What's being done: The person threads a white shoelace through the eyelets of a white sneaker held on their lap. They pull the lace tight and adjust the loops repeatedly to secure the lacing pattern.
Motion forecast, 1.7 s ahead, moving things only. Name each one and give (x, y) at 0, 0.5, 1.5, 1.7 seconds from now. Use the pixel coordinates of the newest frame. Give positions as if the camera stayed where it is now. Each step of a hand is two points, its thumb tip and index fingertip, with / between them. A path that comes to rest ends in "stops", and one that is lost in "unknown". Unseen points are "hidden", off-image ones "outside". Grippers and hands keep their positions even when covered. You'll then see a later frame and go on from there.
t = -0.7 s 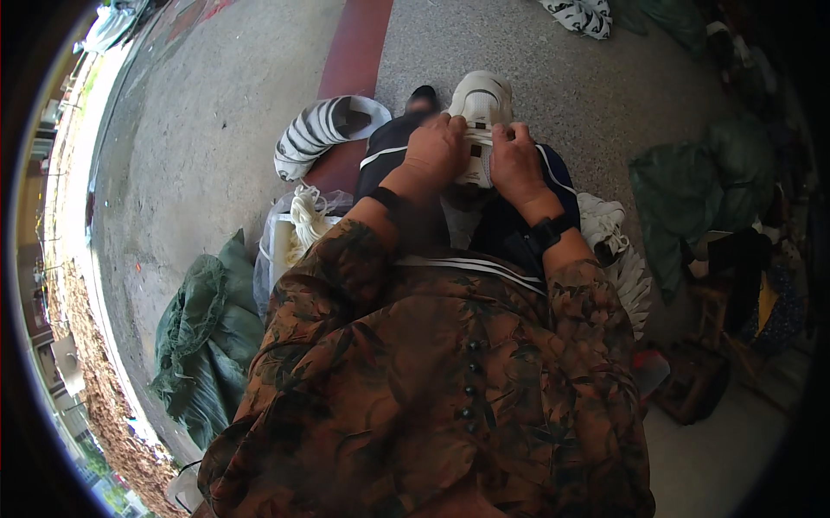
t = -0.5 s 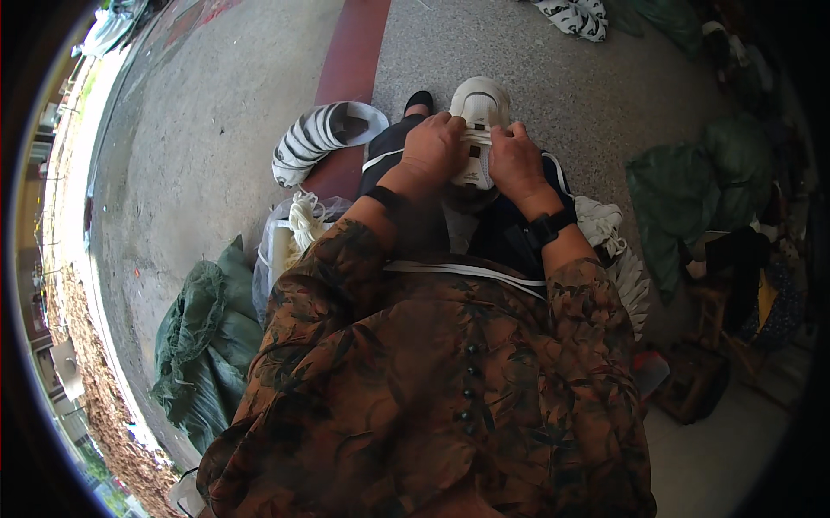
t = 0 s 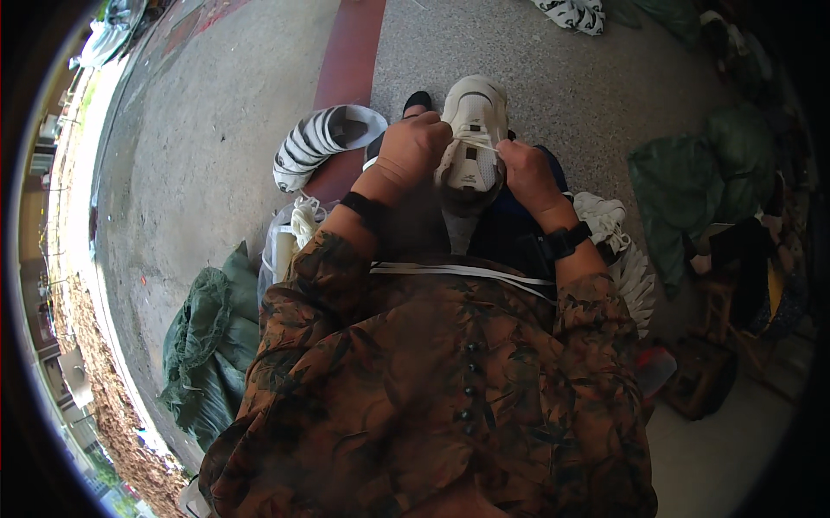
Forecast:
left hand: (444, 142)/(442, 143) (354, 170)/(355, 170) (306, 244)/(299, 255) (370, 210)/(371, 215)
right hand: (504, 152)/(504, 154) (573, 190)/(570, 193) (623, 266)/(620, 268) (549, 222)/(554, 227)

